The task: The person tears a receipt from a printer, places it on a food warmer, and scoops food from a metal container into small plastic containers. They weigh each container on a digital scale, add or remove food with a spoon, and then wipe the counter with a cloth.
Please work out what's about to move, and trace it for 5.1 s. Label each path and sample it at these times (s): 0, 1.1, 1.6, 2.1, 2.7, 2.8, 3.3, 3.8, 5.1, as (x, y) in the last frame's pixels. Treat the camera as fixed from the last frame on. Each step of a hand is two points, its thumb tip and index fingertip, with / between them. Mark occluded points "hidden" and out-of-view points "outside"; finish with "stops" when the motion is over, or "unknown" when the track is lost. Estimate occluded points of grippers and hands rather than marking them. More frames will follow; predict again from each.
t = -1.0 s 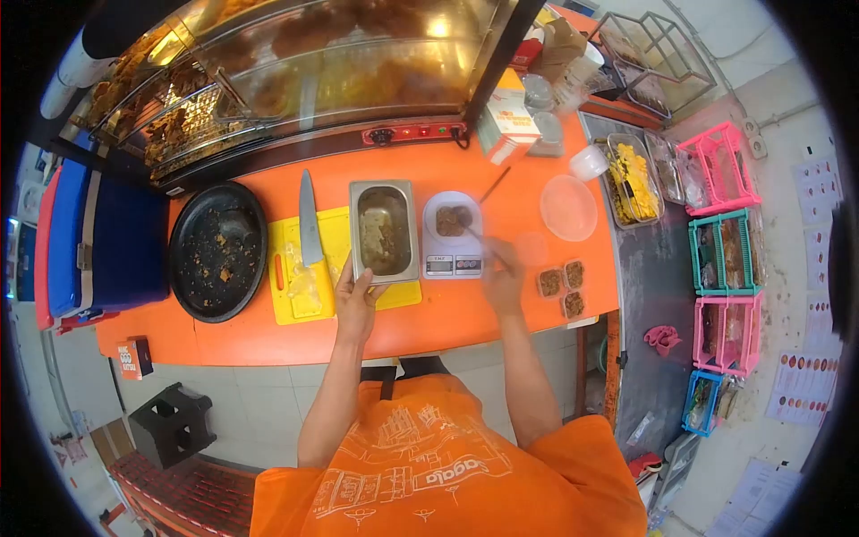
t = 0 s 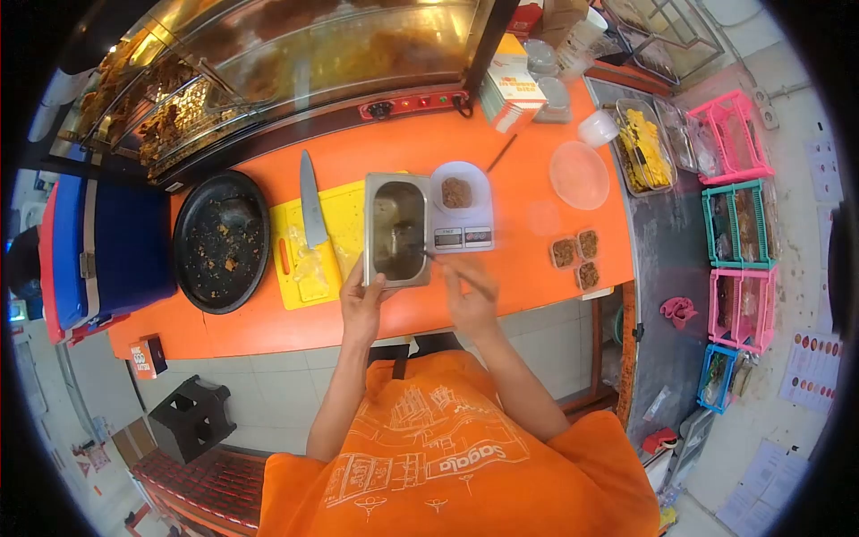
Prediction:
rectangular steel food pan: (397, 230) (435, 227) (448, 242) (379, 247) (364, 246) (357, 250) (187, 257) (165, 244) (174, 337)
long black spoon: (450, 266) (624, 294) (557, 281) (384, 271) (361, 268) (352, 270) (196, 293) (171, 268) (192, 365)
steel pan lid: hidden hidden hidden hidden hidden hidden (146, 48) (146, 48) (144, 341)
left hand: (382, 277)/(371, 251) (419, 264)/(408, 238) (427, 279)/(419, 255) (369, 297)/(364, 278) (356, 294)/(348, 275) (348, 298)/(338, 276) (191, 310)/(184, 284) (167, 286)/(168, 267) (180, 372)/(181, 359)
right hand: (442, 271)/(440, 262) (627, 283)/(619, 281) (567, 292)/(561, 287) (489, 216)/(503, 173) (523, 222)/(537, 194) (511, 218)/(528, 185) (367, 235)/(372, 189) (135, 152)/(132, 134) (164, 134)/(178, 113)

